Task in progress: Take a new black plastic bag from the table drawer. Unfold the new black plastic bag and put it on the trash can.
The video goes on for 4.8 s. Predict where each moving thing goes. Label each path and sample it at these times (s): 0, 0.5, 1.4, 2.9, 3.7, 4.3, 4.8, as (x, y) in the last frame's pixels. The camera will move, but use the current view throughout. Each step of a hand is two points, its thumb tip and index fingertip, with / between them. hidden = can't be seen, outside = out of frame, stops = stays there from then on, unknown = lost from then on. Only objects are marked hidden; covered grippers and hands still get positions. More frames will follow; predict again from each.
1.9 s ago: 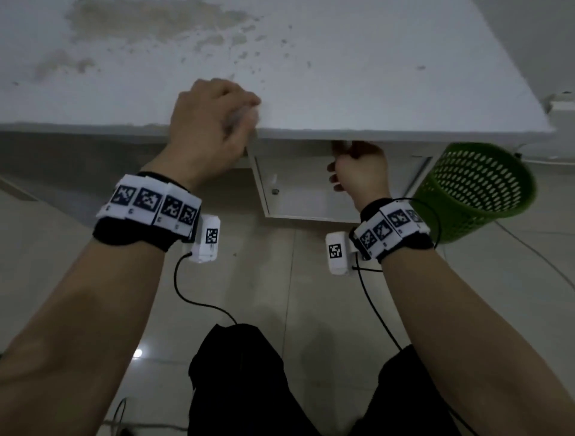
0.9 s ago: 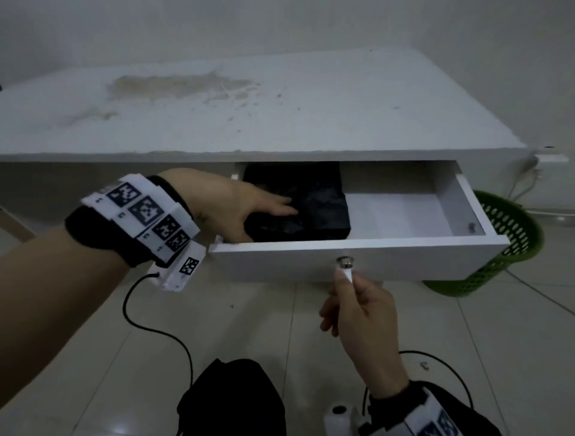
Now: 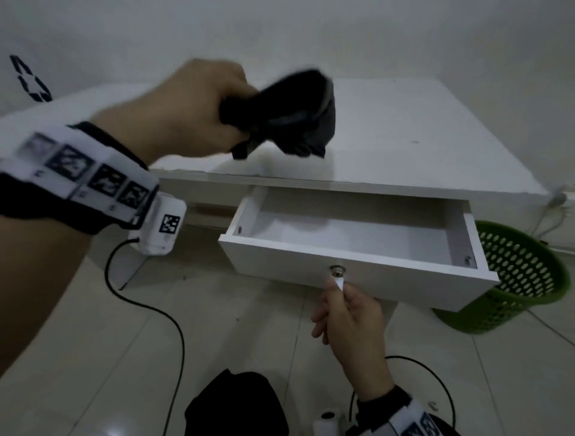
white table drawer: (356, 247) (356, 206) (356, 206) hidden hidden hidden hidden
black plastic bag: (286, 112) (294, 162) (295, 161) outside (574, 228) (550, 221) (561, 204)
left hand: (253, 131)/(253, 123) (257, 172)/(280, 158) (252, 172)/(279, 154) outside outside (525, 210)/(535, 209) (567, 209)/(557, 204)
right hand: (330, 281)/(322, 312) (344, 198)/(331, 218) (346, 194)/(330, 208) outside outside/(564, 221) outside/(568, 209) (569, 181)/(542, 190)

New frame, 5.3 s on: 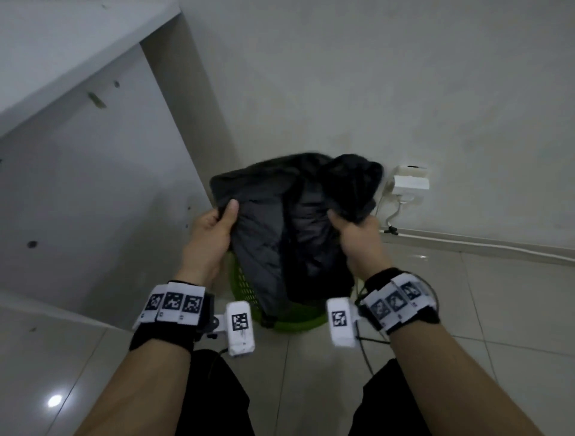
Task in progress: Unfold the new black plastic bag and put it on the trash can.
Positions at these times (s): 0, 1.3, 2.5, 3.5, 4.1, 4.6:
black plastic bag: (292, 229) (272, 226) (307, 207) (270, 244) (275, 226) (293, 260)
left hand: (236, 201)/(249, 206) (186, 183)/(200, 194) (277, 168)/(279, 165) (249, 202)/(241, 174) (203, 209)/(216, 207) (197, 227)/(185, 222)
right hand: (328, 211)/(332, 201) (373, 174)/(396, 179) (325, 232)/(326, 156) (275, 220)/(276, 227) (316, 180)/(317, 185) (367, 225)/(377, 206)

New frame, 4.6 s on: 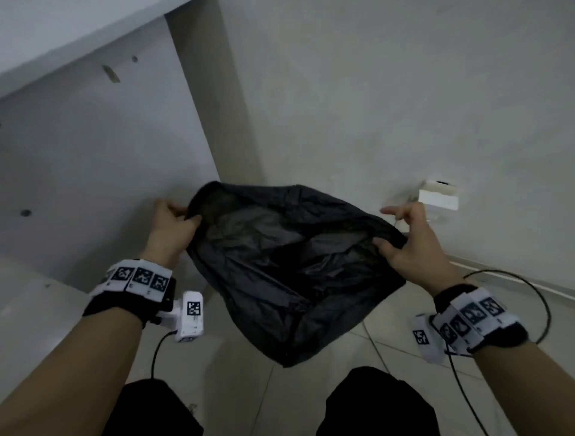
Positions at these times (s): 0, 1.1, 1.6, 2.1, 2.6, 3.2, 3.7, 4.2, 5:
black plastic bag: (292, 265) (296, 245) (299, 266) (296, 268) (294, 283) (297, 296) (285, 318) (276, 366) (274, 357)
green perforated trash can: (290, 299) (290, 299) (290, 299) (290, 299) (290, 299) (291, 303) (279, 323) (264, 371) (268, 359)
left hand: (200, 216)/(188, 208) (221, 210)/(242, 189) (227, 240)/(243, 233) (216, 261)/(222, 257) (199, 316)/(219, 292) (222, 324)/(222, 309) (245, 313)/(243, 290) (226, 334)/(237, 308) (223, 308)/(226, 291)
right hand: (377, 241)/(392, 222) (386, 233)/(356, 221) (373, 265)/(355, 267) (380, 273)/(377, 272) (384, 329)/(371, 315) (360, 350)/(354, 339) (299, 277)/(293, 263) (290, 305)/(300, 301) (349, 320)/(349, 333)

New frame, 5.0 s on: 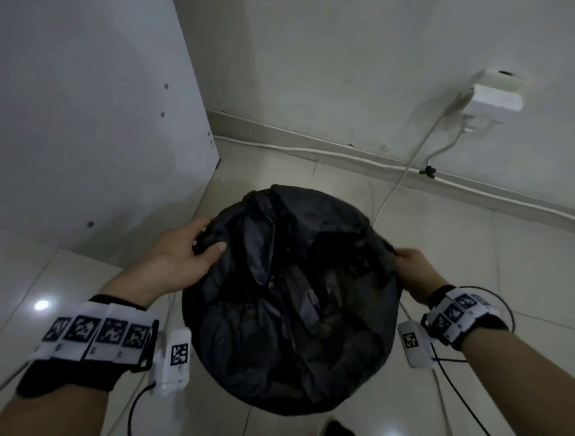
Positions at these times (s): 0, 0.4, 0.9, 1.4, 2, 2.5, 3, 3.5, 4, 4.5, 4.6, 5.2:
black plastic bag: (292, 298) (300, 295) (306, 298) (331, 323) (335, 324) (333, 313) (320, 284) (274, 176) (274, 176) (282, 170) (280, 168) (275, 167)
green perforated trash can: (292, 301) (299, 300) (307, 299) (329, 330) (330, 328) (327, 320) (319, 287) (271, 191) (268, 190) (278, 178) stops
left hand: (223, 242)/(223, 222) (234, 230)/(227, 215) (241, 244)/(244, 224) (253, 259)/(265, 237) (260, 260)/(274, 233) (254, 248)/(264, 227) (238, 239)/(245, 219) (216, 196)/(204, 195) (204, 190)/(204, 187) (254, 235)/(270, 239) (264, 232)/(275, 233) (284, 240)/(288, 237)
right hand: (376, 251)/(376, 266) (368, 284)/(371, 282) (307, 260)/(294, 267) (283, 318)/(291, 270) (279, 288)/(294, 268) (301, 298)/(303, 290) (290, 257)/(289, 256) (361, 233)/(355, 247) (286, 241)/(281, 234) (279, 243)/(283, 237) (275, 243)/(280, 237) (285, 249)/(285, 256)

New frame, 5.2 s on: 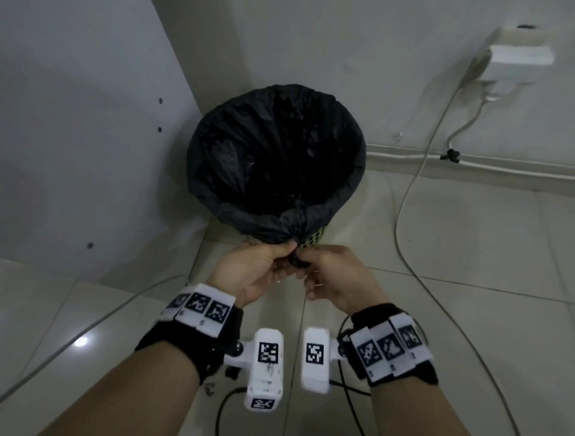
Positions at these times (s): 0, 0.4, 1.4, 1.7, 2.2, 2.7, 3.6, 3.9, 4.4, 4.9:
left hand: (295, 243)/(300, 239) (293, 239)/(294, 239) (289, 235)/(299, 232) (305, 233)/(308, 230) (296, 234)/(304, 233) (311, 232)/(314, 229) (314, 237)/(317, 228) (311, 237)/(312, 229) (311, 243)/(322, 238) (311, 232)/(316, 230)
right hand: (298, 253)/(298, 261) (290, 247)/(298, 258) (313, 234)/(304, 242) (316, 232)/(323, 238) (309, 236)/(302, 239) (315, 238)/(324, 241) (322, 232)/(325, 234) (319, 245)/(310, 233) (320, 238)/(317, 239) (318, 242)/(311, 229)

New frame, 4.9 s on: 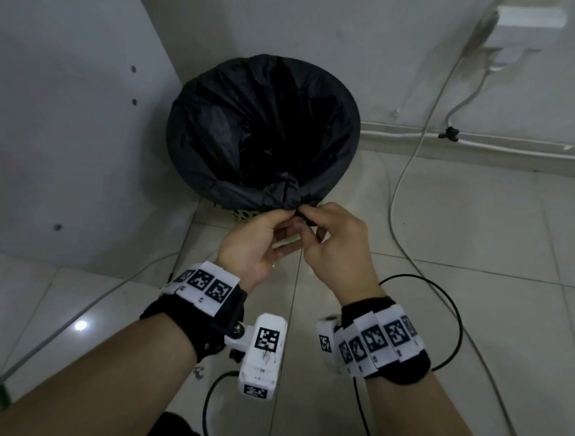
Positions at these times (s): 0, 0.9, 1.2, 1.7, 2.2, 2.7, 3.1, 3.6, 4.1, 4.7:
black plastic bag: (263, 135) (264, 137) (259, 134) (260, 129) (283, 129) (291, 127) (286, 123) (283, 128) (281, 128) (290, 127)
green perforated trash can: (264, 148) (264, 148) (264, 148) (264, 148) (278, 142) (285, 141) (282, 139) (280, 150) (278, 149) (287, 147)
left hand: (296, 213)/(301, 211) (279, 193)/(292, 206) (283, 189)/(296, 199) (279, 184)/(291, 198) (288, 184)/(296, 197) (295, 180)/(302, 193) (282, 180)/(289, 184) (238, 179)/(242, 183) (224, 174)/(216, 168) (229, 173)/(228, 154)
right hand: (302, 223)/(295, 209) (313, 209)/(313, 203) (318, 175)/(303, 186) (319, 193)/(303, 189) (319, 210)/(313, 194) (328, 183)/(317, 184) (310, 184)/(300, 183) (321, 177)/(314, 188) (309, 184)/(307, 174) (315, 184)/(311, 182)

